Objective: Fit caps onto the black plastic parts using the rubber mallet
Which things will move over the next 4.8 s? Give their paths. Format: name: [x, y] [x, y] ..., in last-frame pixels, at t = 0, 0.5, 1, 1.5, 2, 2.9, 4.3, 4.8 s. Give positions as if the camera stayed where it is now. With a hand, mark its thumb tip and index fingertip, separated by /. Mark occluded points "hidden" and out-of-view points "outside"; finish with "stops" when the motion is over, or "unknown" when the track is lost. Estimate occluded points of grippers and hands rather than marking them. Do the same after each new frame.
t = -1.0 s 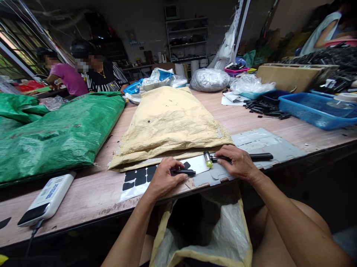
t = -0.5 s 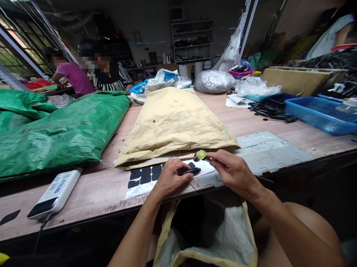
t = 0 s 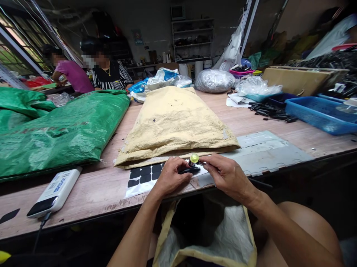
yellow-faced rubber mallet with black handle: [196, 159] [191, 164] [200, 162] [214, 158] [215, 157] [230, 161] [216, 156] [215, 156]
left hand: [190, 174]/[189, 170] [191, 175]/[189, 171] [190, 175]/[190, 170] [191, 173]/[191, 171] [191, 172]/[191, 170] [189, 166]/[187, 175] [207, 245]/[204, 236] [185, 143]/[185, 140]
right hand: [208, 166]/[198, 160] [205, 168]/[194, 163] [213, 168]/[201, 163] [224, 161]/[217, 156] [224, 158]/[218, 155] [190, 174]/[196, 169] [220, 159]/[228, 160] [220, 159]/[227, 160]

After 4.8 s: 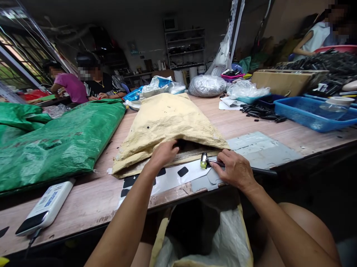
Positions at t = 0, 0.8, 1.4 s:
left hand: [178, 148]/[178, 145] [180, 154]/[177, 156] [186, 180]/[186, 175]

